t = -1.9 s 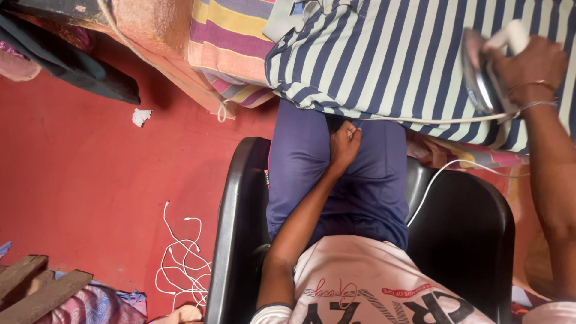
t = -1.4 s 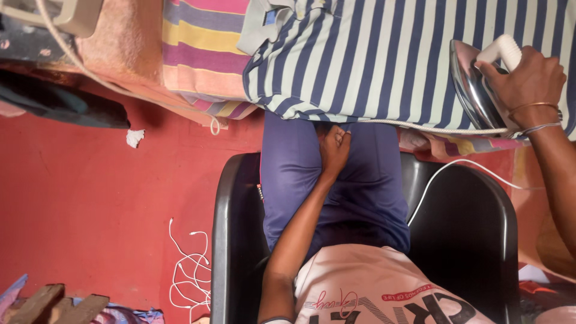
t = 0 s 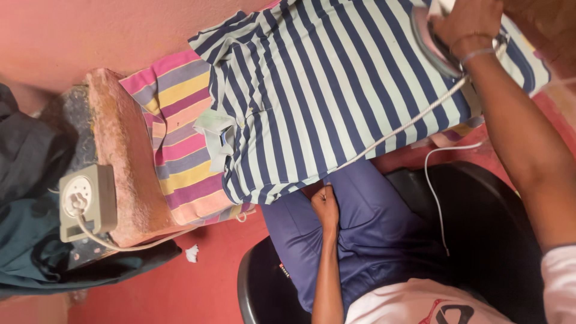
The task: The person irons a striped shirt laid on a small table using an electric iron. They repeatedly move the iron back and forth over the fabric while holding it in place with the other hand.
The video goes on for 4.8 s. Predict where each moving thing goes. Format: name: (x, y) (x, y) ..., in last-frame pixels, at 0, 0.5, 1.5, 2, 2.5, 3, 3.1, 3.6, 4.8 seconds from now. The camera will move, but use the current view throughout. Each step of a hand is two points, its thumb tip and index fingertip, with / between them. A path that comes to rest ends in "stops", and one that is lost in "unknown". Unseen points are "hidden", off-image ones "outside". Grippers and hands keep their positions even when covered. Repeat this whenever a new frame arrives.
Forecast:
chrome electric iron with white handle: (445, 34) (435, 55) (334, 139) (318, 138) (367, 122) (343, 129) (325, 139) (282, 161) (285, 166)
right hand: (433, 19)/(457, 13) (422, 39)/(451, 27) (313, 146)/(324, 128) (295, 143)/(306, 127) (344, 131)/(359, 105) (319, 140)/(331, 116) (306, 153)/(315, 126) (266, 172)/(273, 149) (264, 177)/(271, 151)

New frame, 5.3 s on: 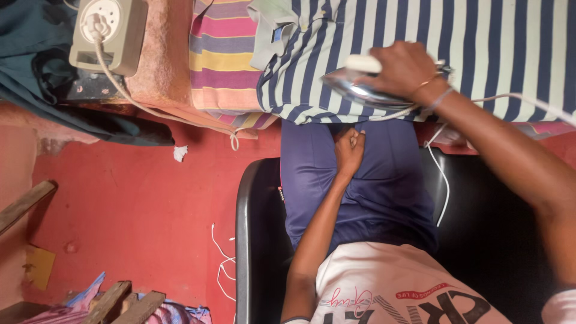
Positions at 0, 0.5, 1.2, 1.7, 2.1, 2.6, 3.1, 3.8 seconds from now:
chrome electric iron with white handle: (378, 83) (532, 36) (499, 63) (515, 16) (498, 48) (397, 99) (332, 112) (453, 100)
right hand: (354, 81)/(373, 60) (519, 16)/(558, 5) (483, 49)/(519, 43) outside (487, 31)/(526, 22) (377, 100)/(392, 82) (313, 124)/(326, 100) (426, 105)/(449, 82)

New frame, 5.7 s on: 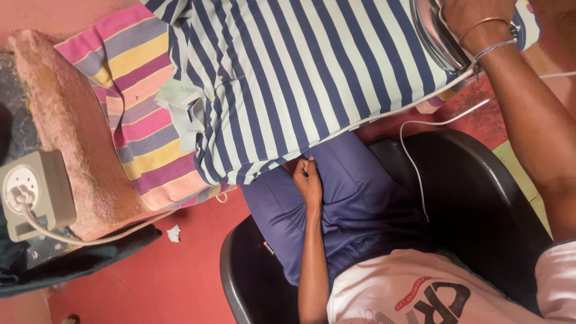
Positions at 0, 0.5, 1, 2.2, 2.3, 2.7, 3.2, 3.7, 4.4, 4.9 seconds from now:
chrome electric iron with white handle: hidden hidden (446, 24) (295, 150) (309, 129) (319, 115) (286, 120) (282, 115) (274, 115) (273, 117)
left hand: (311, 159)/(312, 173) (307, 162)/(308, 176) (310, 160)/(310, 174) (308, 156)/(310, 164) (309, 157)/(311, 168) (312, 155)/(313, 168) (338, 172)/(337, 183) (342, 233)/(331, 259) outside outside

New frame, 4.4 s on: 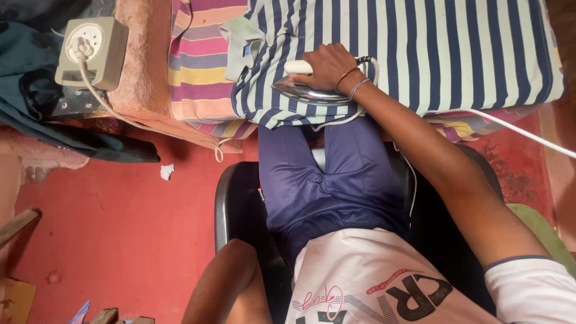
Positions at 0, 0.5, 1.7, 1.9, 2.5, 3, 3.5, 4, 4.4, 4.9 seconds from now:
chrome electric iron with white handle: (317, 81) (315, 83) (310, 86) (309, 85) (317, 92) (339, 86) (275, 83) (316, 96) (348, 72) (292, 100)
left hand: outside/(229, 323) (215, 308)/(221, 288) (260, 153)/(268, 171) (273, 158)/(280, 174) (272, 159)/(277, 173) (261, 154)/(266, 167) (269, 155)/(274, 170) stops
right hand: (290, 81)/(309, 65) (287, 83)/(309, 67) (281, 84)/(302, 72) (279, 83)/(304, 71) (293, 86)/(312, 73) (317, 77)/(336, 69) (250, 80)/(272, 70) (296, 95)/(312, 78) (330, 72)/(350, 56) (270, 102)/(292, 83)

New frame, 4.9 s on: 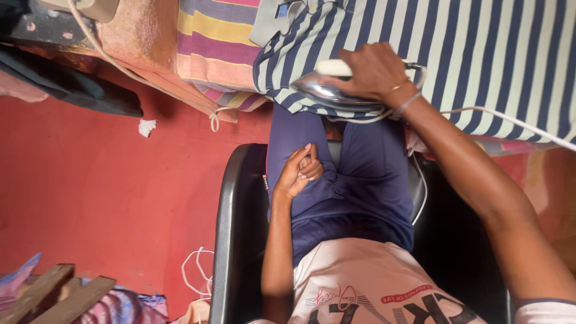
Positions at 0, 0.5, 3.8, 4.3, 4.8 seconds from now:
chrome electric iron with white handle: (346, 86) (327, 93) (555, 72) (554, 64) (553, 55)
left hand: (307, 145)/(311, 161) (307, 147)/(313, 163) (296, 155)/(303, 165) stops
right hand: (322, 84)/(347, 65) (302, 94)/(328, 76) (560, 39)/outside unknown

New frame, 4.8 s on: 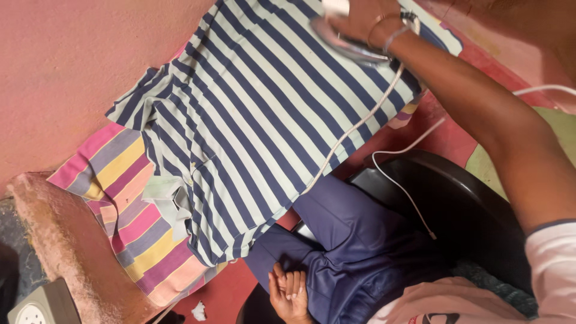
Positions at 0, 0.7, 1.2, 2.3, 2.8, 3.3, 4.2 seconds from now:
chrome electric iron with white handle: (353, 32) (274, 190) (263, 194) (223, 230) (277, 179) (295, 130) (284, 158)
left hand: (268, 272)/(280, 279) (271, 260)/(281, 273) (267, 254)/(278, 267) (268, 263)/(281, 277) (268, 263)/(281, 277) (275, 260)/(289, 269) (266, 262)/(281, 271)
right hand: (324, 31)/(344, 18) (265, 210)/(265, 183) (255, 215)/(247, 185) (205, 248)/(212, 214) (254, 190)/(270, 161) (278, 136)/(286, 121) (269, 166)/(279, 140)

